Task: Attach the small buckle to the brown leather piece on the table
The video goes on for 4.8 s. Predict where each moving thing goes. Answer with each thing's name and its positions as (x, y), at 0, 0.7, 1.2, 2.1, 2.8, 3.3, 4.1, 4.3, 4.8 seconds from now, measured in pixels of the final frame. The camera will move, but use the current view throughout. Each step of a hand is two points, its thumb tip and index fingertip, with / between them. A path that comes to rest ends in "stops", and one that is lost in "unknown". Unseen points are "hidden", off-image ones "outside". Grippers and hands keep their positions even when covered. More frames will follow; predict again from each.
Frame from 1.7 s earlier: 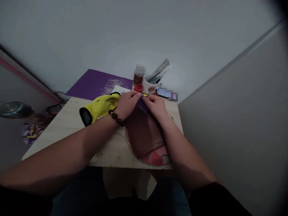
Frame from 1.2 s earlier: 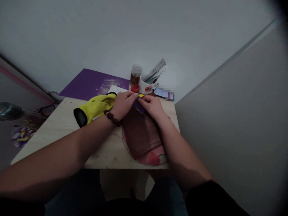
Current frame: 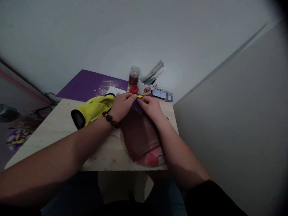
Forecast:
small purple and yellow sanding pad: (138, 105) (137, 105) (137, 105) (146, 99) (143, 95) (143, 96) stops
right hand: (137, 99)/(142, 106) (137, 99)/(142, 106) (137, 99)/(142, 106) (148, 92)/(152, 101) (143, 97)/(144, 96) (143, 95)/(144, 98) (135, 102)/(138, 98) (135, 102)/(138, 97) (138, 100)/(140, 98)

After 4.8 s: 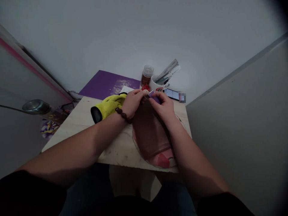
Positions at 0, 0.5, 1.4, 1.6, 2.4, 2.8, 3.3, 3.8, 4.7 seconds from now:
small purple and yellow sanding pad: (154, 97) (153, 97) (153, 94) (153, 94) (152, 95) (152, 95) (156, 93) (159, 91) (156, 99)
right hand: (150, 100)/(152, 97) (149, 100)/(153, 101) (151, 98)/(147, 98) (150, 99)/(146, 100) (149, 100)/(146, 102) (150, 99)/(146, 102) (150, 99)/(146, 101) (161, 92)/(158, 93) (155, 92)/(155, 96)

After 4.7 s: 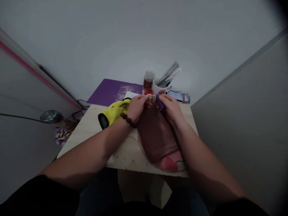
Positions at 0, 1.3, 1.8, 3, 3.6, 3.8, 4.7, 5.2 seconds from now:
small purple and yellow sanding pad: (160, 101) (159, 97) (160, 95) (158, 96) (153, 99) (153, 103) (160, 100) (160, 100)
left hand: (149, 95)/(152, 100) (149, 99)/(152, 96) (155, 101)/(155, 100) (155, 101)/(154, 101) (158, 98)/(154, 102) (156, 99)/(153, 101) (154, 99)/(153, 105) (155, 101)/(153, 106)
right hand: (158, 95)/(158, 99) (156, 98)/(157, 98) (158, 97)/(156, 96) (159, 99)/(155, 97) (156, 100)/(152, 100) (153, 101)/(153, 98) (156, 99)/(157, 103) (156, 100)/(160, 103)

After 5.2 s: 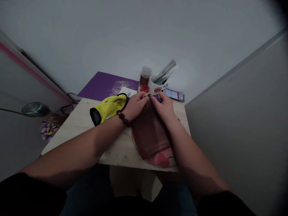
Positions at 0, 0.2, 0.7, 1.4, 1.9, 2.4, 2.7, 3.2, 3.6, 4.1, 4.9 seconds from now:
small pale buckle: (147, 95) (149, 97) (148, 96) (150, 98) (152, 99) (156, 101) (147, 107) (129, 118) (152, 116) hidden hidden
small purple and yellow sanding pad: (156, 98) (157, 97) (155, 98) (157, 97) (162, 95) (154, 94) (144, 96) stops
yellow cloth with black trim: (108, 107) (108, 107) (108, 107) (108, 107) (108, 107) (108, 107) (108, 107) (108, 107) (112, 115) (140, 154) (131, 192)
left hand: (150, 98)/(149, 103) (151, 99)/(150, 104) (150, 99)/(149, 103) (152, 100)/(150, 105) (152, 100)/(150, 104) (157, 103)/(157, 107) (126, 87)/(127, 89) (134, 123)/(129, 124) (118, 113)/(117, 111) (142, 139)/(142, 136) (134, 166)/(141, 151)
right hand: (152, 97)/(155, 101) (152, 96)/(155, 100) (152, 96)/(156, 101) (153, 94)/(158, 100) (165, 88)/(164, 95) (153, 98)/(153, 100) (143, 95)/(145, 100) (130, 117)/(130, 120) (153, 115)/(154, 114) (143, 131)/(144, 127) (138, 156)/(133, 158)

